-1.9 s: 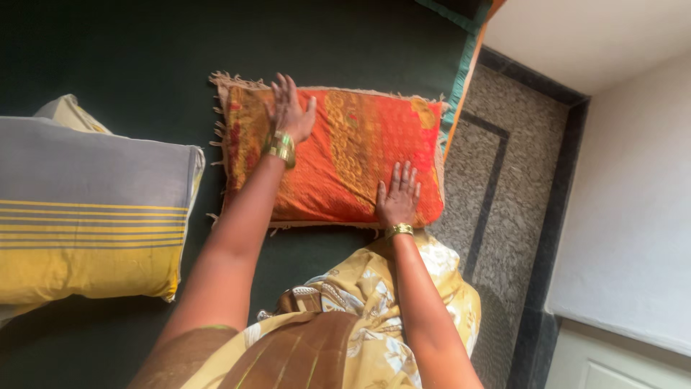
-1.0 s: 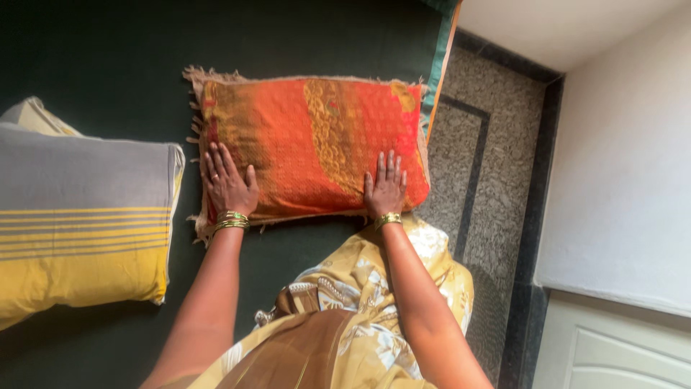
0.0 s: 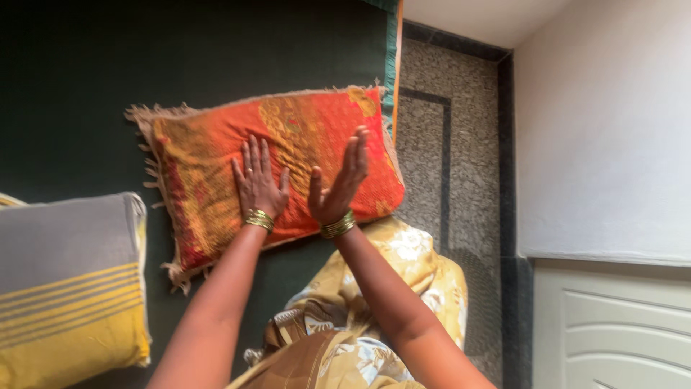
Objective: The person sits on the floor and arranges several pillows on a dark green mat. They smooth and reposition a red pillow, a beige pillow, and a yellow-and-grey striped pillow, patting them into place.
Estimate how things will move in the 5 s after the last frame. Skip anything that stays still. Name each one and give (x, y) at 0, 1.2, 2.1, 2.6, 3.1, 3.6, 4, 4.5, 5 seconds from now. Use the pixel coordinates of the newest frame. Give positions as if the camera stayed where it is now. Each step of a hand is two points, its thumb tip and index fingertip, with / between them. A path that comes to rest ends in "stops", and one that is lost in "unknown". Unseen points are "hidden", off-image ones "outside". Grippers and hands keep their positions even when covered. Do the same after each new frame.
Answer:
red-orange fringed pillow: (272, 175) (272, 175) (272, 175) (272, 175) (282, 176) (283, 176) (289, 167) (254, 78) (158, 45)
left hand: (286, 171)/(260, 142) (288, 170)/(271, 139) (286, 176)/(270, 146) (267, 204)/(240, 182) (215, 216)/(171, 217) (213, 216)/(172, 217) (226, 177)/(207, 154) (114, 65)/(86, 28) (147, 236)/(75, 212)
right hand: (317, 170)/(348, 146) (361, 113)/(384, 91) (349, 178)/(369, 158) (353, 193)/(380, 174) (364, 190)/(394, 179) (366, 191)/(385, 183) (366, 184)/(387, 175) (350, 83)/(357, 68) (301, 196)/(306, 174)

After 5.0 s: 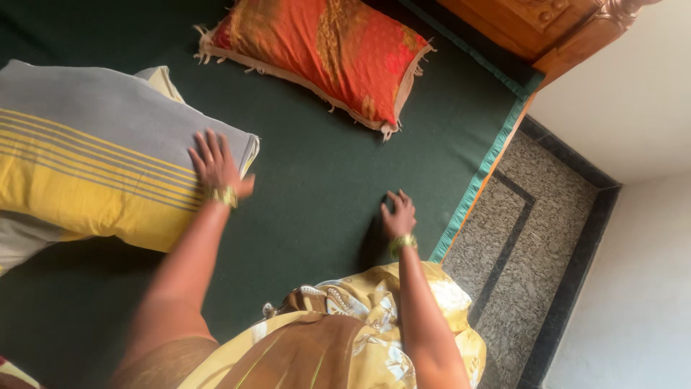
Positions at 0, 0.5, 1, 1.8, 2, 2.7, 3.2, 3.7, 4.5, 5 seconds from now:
yellow-and-grey striped pillowcase: (113, 157) (133, 163) (188, 217) (306, 207) (302, 205) (435, 296) (418, 275) (413, 287) (417, 310) (418, 305)
beige pillow: hidden hidden hidden (394, 226) (395, 217) (477, 310) (464, 256) (446, 238) (485, 318) (475, 294)
left hand: (252, 173)/(222, 128) (226, 162)/(221, 157) (265, 127)/(259, 131) (369, 210)/(370, 204) (375, 211)/(378, 205) (516, 253)/(504, 235) (457, 203)/(453, 214) (420, 211)/(430, 208) (445, 384)/(457, 375) outside/(426, 375)
right hand: (377, 208)/(389, 192) (382, 232)/(386, 221) (387, 230)/(390, 222) (382, 235)/(386, 228) (377, 226)/(380, 228) (465, 317)/(474, 290) (458, 287)/(474, 278) (449, 267)/(471, 254) (444, 385)/(442, 366) (474, 308)/(476, 304)

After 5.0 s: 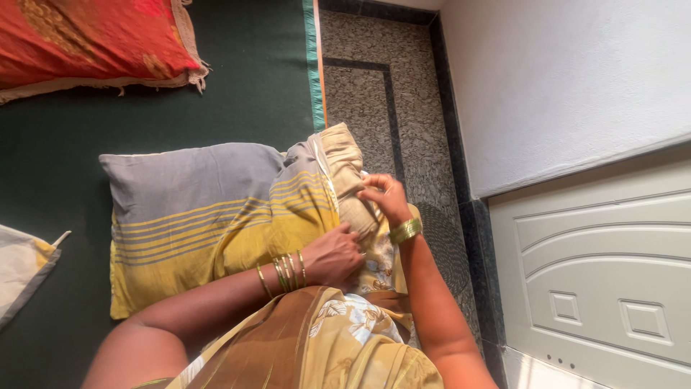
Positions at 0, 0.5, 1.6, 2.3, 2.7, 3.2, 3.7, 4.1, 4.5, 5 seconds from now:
yellow-and-grey striped pillowcase: (221, 225) (224, 223) (241, 211) (270, 180) (272, 185) (264, 161) (214, 203) (234, 206) (218, 198) (234, 212)
beige pillow: (345, 178) (348, 196) (356, 189) (398, 186) (396, 188) (410, 179) (380, 209) (380, 199) (384, 202) (388, 212)
left hand: (348, 284)/(340, 270) (338, 240)/(328, 246) (102, 137)/(118, 157) (140, 100)/(145, 125) (199, 221)/(195, 238) (111, 140)/(131, 137) (39, 184)/(51, 191) (218, 188)/(187, 180) (327, 226)/(328, 187) (201, 154)/(193, 137)
right hand: (358, 190)/(361, 185) (354, 209)/(360, 203) (351, 163)/(353, 159) (415, 168)/(417, 174) (407, 209)/(397, 207) (417, 198)/(406, 197) (433, 230)/(427, 224) (440, 169)/(443, 161) (343, 149)/(342, 143) (336, 158)/(344, 153)

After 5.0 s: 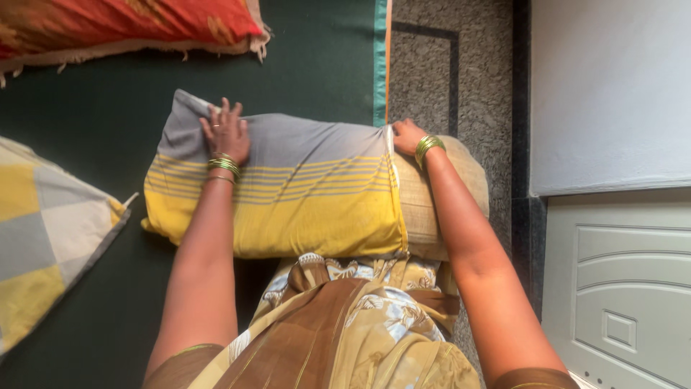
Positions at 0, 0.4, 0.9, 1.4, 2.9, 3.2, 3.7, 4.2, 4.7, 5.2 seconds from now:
yellow-and-grey striped pillowcase: (275, 184) (274, 183) (254, 140) (269, 153) (140, 145) (172, 107) outside (490, 132) (470, 210) (477, 185)
beige pillow: (432, 200) (420, 207) (415, 199) (410, 204) (375, 188) (377, 192) (365, 206) (361, 222) stops
left hand: (248, 120)/(240, 101) (251, 125)/(242, 122) (123, 49)/(127, 44) (207, 164)/(181, 165) outside unknown
right hand: (385, 136)/(394, 131) (378, 138)/(386, 134) (434, 145)/(432, 144) (421, 150)/(426, 134) (430, 213)/(415, 196) (410, 211)/(400, 185) (308, 250)/(306, 226) (496, 188)/(555, 170) (472, 204)/(459, 186) (491, 180)/(495, 164)

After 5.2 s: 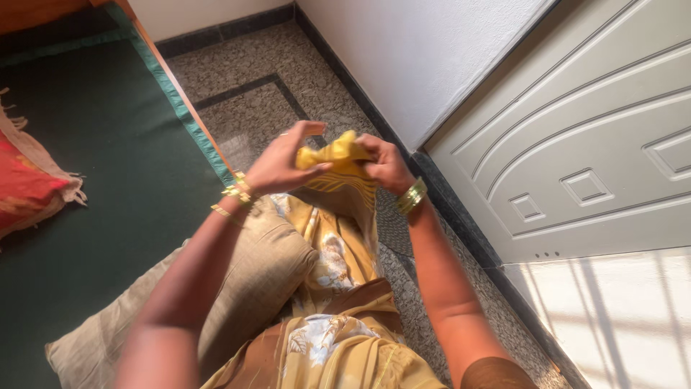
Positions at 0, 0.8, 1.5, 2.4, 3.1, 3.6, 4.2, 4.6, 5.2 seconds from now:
yellow-and-grey striped pillowcase: (343, 178) (309, 114) (328, 163) (332, 184) (313, 153) (341, 52) (328, 171) (314, 156) hidden
left hand: (330, 170)/(323, 133) (244, 56)/(247, 61) (281, 140)/(283, 145) (293, 178)/(288, 155) (263, 101)/(284, 101) (245, 109)/(247, 109) (264, 148)/(273, 141) (298, 169)/(309, 147) unknown
right hand: (356, 164)/(348, 152) (384, 95)/(378, 88) (392, 159)/(389, 157) (389, 182)/(383, 180) (374, 198)/(368, 193) (445, 122)/(446, 98) (397, 180)/(393, 174) (335, 182)/(325, 164) (338, 205)/(328, 205)

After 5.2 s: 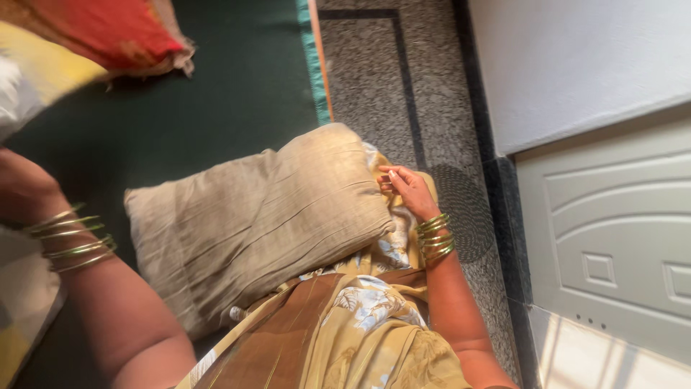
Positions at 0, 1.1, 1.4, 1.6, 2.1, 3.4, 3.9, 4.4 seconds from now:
beige pillow: (259, 221) (196, 128) (227, 102) (245, 87) (250, 89) (252, 114) (245, 121) (246, 126)
right hand: (391, 173)/(381, 170) (293, 221)/(286, 201) (283, 249)/(261, 233) (318, 208)/(307, 197) (338, 162)/(330, 158) (243, 99)/(262, 61) outside (330, 13)/outside

